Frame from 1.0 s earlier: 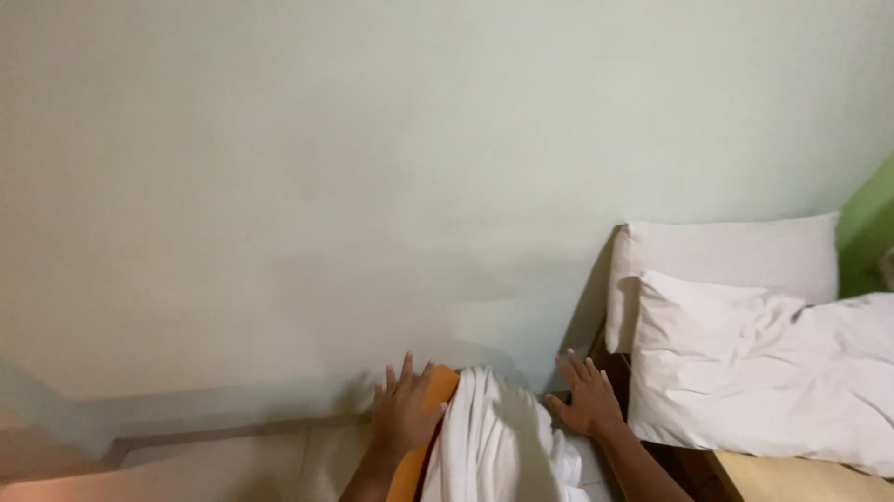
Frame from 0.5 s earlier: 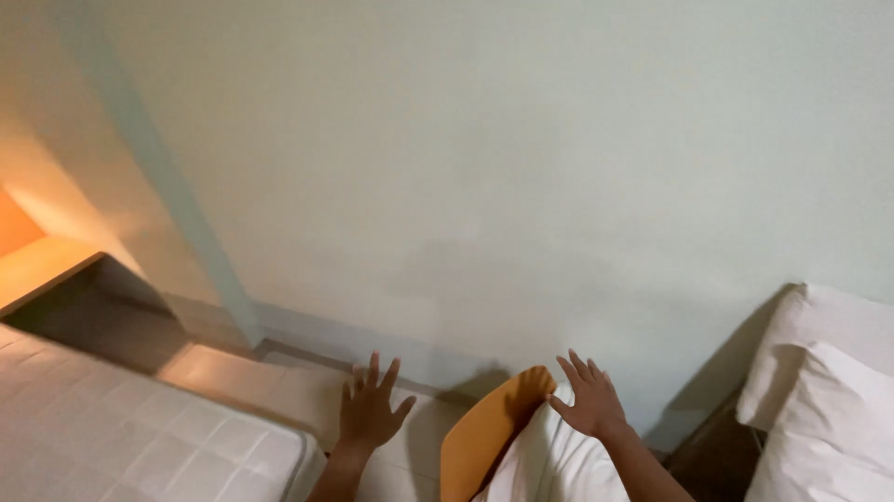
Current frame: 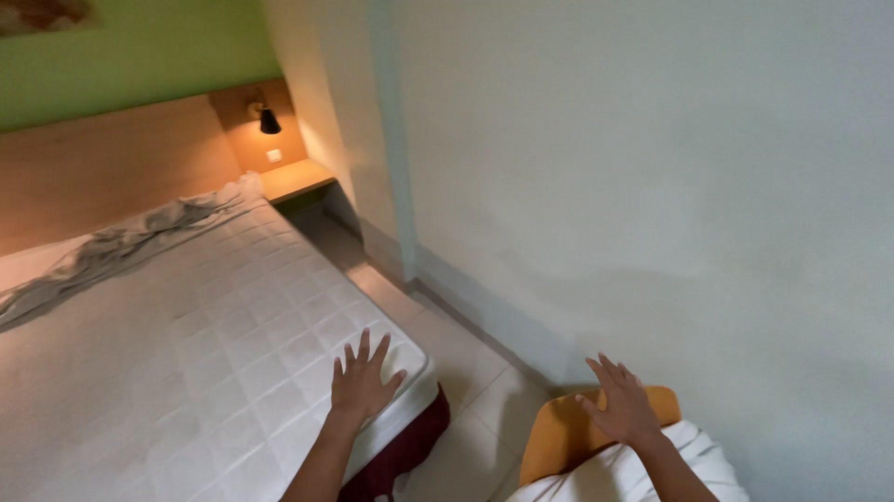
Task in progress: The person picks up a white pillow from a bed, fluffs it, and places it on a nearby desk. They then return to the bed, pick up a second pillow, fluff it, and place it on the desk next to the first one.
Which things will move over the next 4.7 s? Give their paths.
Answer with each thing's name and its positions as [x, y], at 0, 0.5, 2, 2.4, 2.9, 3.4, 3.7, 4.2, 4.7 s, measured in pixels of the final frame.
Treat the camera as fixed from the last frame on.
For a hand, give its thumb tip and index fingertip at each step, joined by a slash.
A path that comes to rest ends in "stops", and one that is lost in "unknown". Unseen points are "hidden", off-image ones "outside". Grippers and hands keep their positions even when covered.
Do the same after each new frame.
left hand: [404, 374]/[385, 334] [278, 445]/[246, 407] outside outside outside outside outside [108, 384]/[87, 352] [185, 344]/[166, 319]
right hand: [578, 397]/[589, 357] [476, 383]/[479, 339] [121, 403]/[119, 360] [70, 396]/[70, 356] [90, 394]/[96, 355] [123, 383]/[128, 344] [166, 376]/[165, 341] [293, 335]/[298, 300] [342, 297]/[348, 265]

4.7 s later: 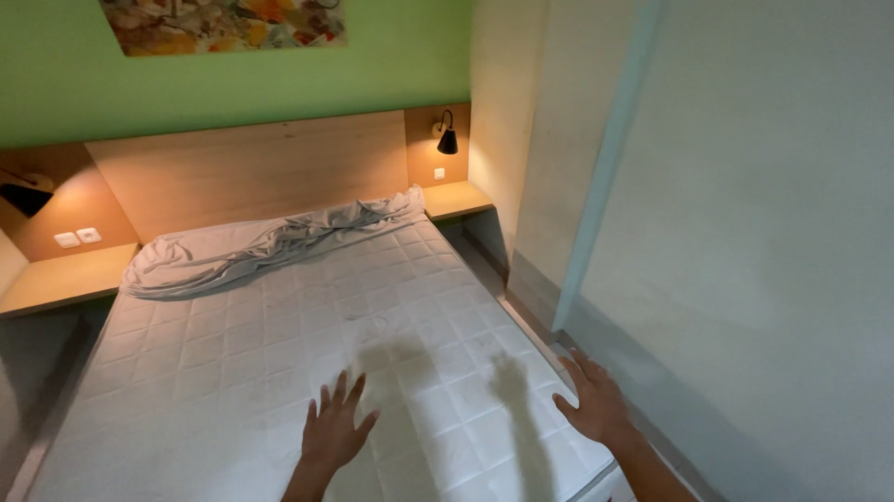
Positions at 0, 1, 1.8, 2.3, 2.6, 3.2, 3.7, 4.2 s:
left hand: [378, 412]/[362, 375] [423, 315]/[403, 290] [460, 294]/[437, 274] [458, 279]/[436, 262] [475, 279]/[453, 264] [460, 279]/[438, 271] [414, 247]/[396, 240] [394, 241]/[377, 236]
right hand: [555, 397]/[565, 356] [561, 314]/[564, 284] [578, 285]/[579, 257] [565, 270]/[562, 246] [570, 263]/[561, 242] [514, 258]/[505, 241] [457, 236]/[449, 222] [428, 228]/[420, 216]

